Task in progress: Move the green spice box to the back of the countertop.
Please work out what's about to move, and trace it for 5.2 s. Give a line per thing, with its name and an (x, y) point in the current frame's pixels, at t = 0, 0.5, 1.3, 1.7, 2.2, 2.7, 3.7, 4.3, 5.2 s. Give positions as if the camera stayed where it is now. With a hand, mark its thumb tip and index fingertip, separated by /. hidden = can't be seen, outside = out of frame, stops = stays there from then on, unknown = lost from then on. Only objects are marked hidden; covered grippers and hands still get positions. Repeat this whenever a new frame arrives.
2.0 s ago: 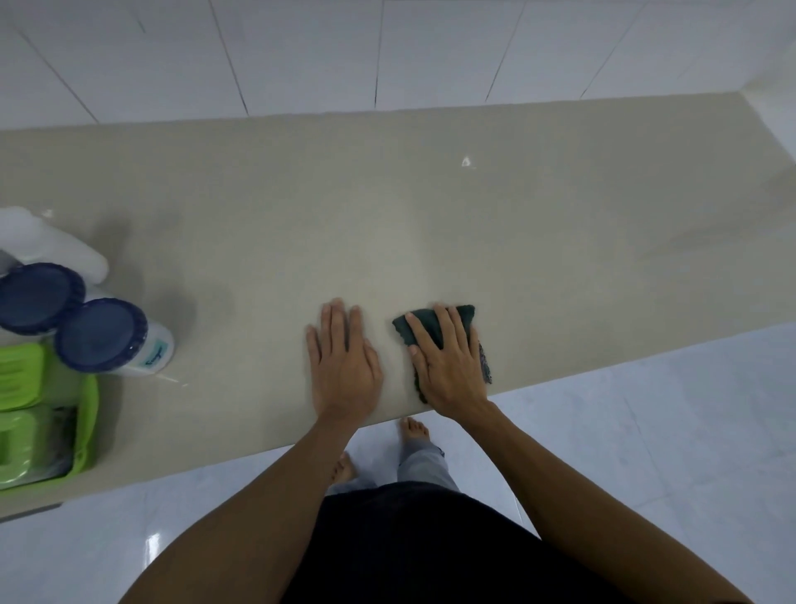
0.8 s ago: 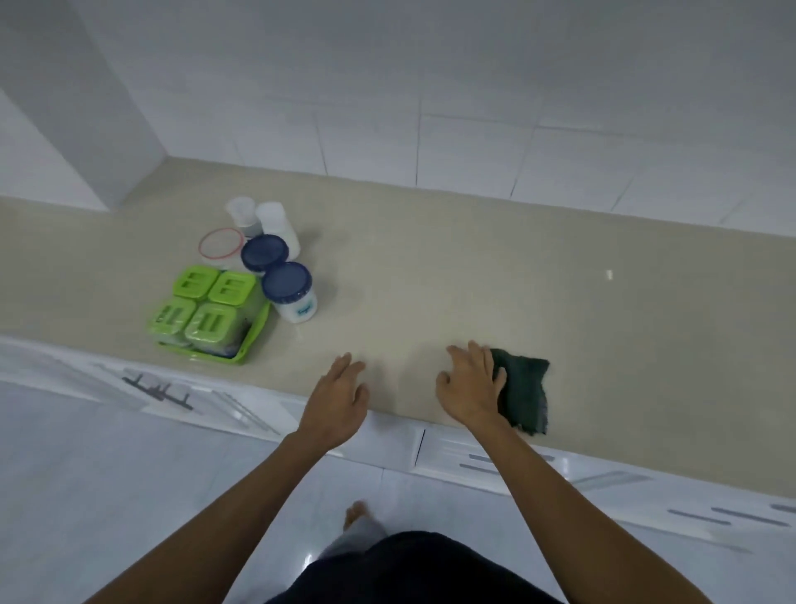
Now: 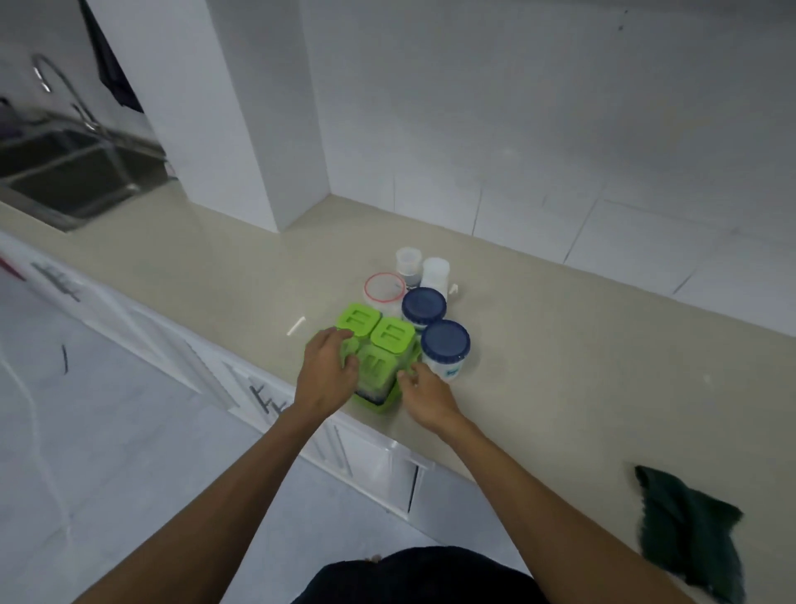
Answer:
green spice box set: (376, 355) (365, 345) (349, 359) (339, 351) (417, 299) (514, 304) (530, 293) (526, 265) (530, 249)
left hand: (348, 358)/(348, 338) (336, 331)/(335, 313) (317, 347)/(319, 316) (306, 338)/(308, 304) (381, 282)/(386, 245) (489, 284)/(493, 258) (507, 284)/(518, 259) (505, 257)/(504, 241) (507, 235)/(495, 228)
right hand: (402, 371)/(410, 367) (378, 348)/(389, 343) (378, 345)/(380, 355) (376, 341)/(373, 346) (462, 298)/(451, 302) (543, 305)/(544, 311) (544, 301)/(551, 299) (541, 269)/(543, 274) (547, 249)/(551, 263)

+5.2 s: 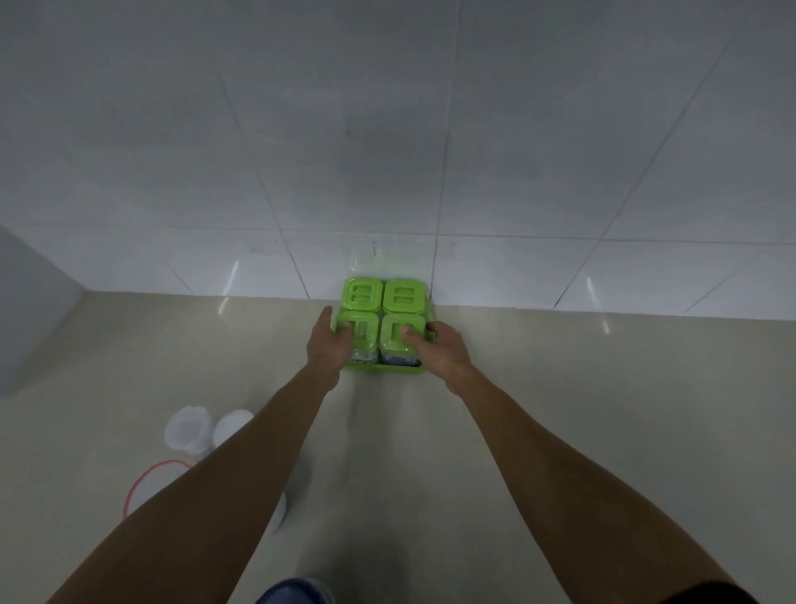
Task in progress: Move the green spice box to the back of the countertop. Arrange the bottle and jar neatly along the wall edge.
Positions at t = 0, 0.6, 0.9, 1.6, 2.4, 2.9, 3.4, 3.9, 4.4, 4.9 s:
white jar with blue lid: (276, 511) (276, 511) (255, 499) (267, 497) (468, 412) (476, 357) (471, 340) (463, 317) (457, 309) (465, 306)
white jar with blue lid: (296, 593) (296, 593) (296, 593) (319, 591) (531, 424) (529, 359) (514, 345) (503, 317) (500, 309) (506, 307)
left hand: (347, 321)/(330, 308) (279, 468)/(293, 442) (243, 545)/(232, 504) (257, 543)/(234, 486) (487, 452)/(464, 379) (491, 380)/(472, 325) (484, 362)/(472, 308) (475, 340)/(458, 297) (474, 330)/(453, 290) (479, 327)/(462, 281)
right hand: (403, 327)/(416, 333) (358, 472)/(365, 456) (257, 595)/(284, 542) outside/(323, 535) (511, 433)/(548, 388) (513, 361)/(536, 331) (513, 371)/(523, 316) (494, 336)/(520, 293) (488, 326)/(521, 285) (498, 333)/(528, 278)

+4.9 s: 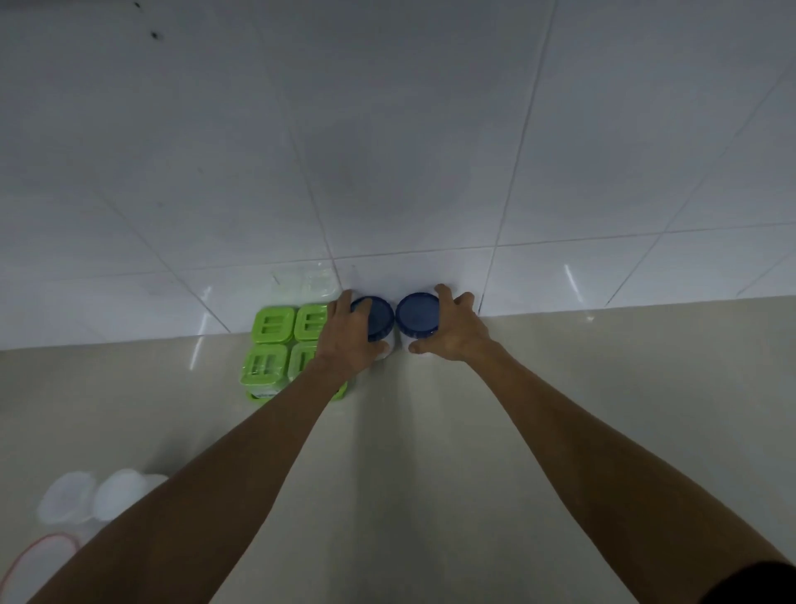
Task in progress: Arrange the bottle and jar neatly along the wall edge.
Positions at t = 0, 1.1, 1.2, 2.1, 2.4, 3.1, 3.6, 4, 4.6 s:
jar with red-rimmed clear lid: (35, 565) (35, 565) (35, 565) (69, 578) (97, 595) (399, 453) (479, 370) (475, 326) (474, 317)
white salt bottle: (126, 493) (126, 493) (126, 493) (137, 516) (194, 529) (452, 444) (522, 377) (519, 346) (506, 313)
left hand: (386, 347)/(368, 301) (190, 558)/(172, 510) (143, 583)/(127, 538) outside/(19, 551) outside/(61, 565) (424, 494)/(382, 415) (511, 392)/(463, 337) (504, 335)/(462, 298) (498, 327)/(460, 302)
right hand: (406, 351)/(436, 290) (221, 551)/(237, 492) (189, 567)/(208, 503) (97, 561)/(121, 494) (145, 563)/(182, 495) (444, 473)/(453, 422) (531, 391)/(529, 348) (532, 352)/(528, 319) (524, 312)/(510, 279)

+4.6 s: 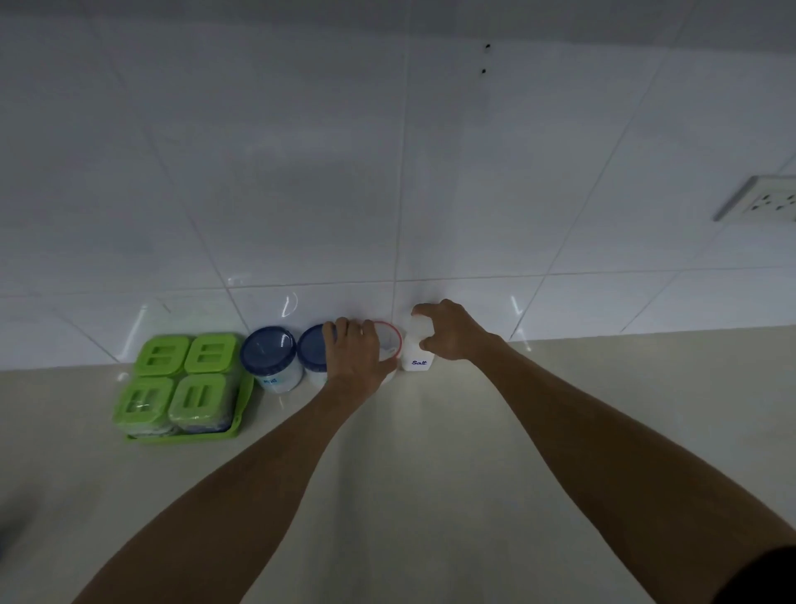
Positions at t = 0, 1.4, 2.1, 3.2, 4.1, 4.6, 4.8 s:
labeled bottle of dark spice: outside outside outside outside (422, 439) (457, 374) (460, 359)
left hand: (399, 359)/(364, 334) (270, 445)/(254, 406) outside outside (362, 508)/(364, 474) (400, 442)/(386, 412) (403, 438)/(390, 409)
right hand: (424, 345)/(414, 312) (307, 449)/(291, 405) outside outside (424, 448)/(418, 410) (468, 374)/(456, 344) (472, 355)/(461, 328)

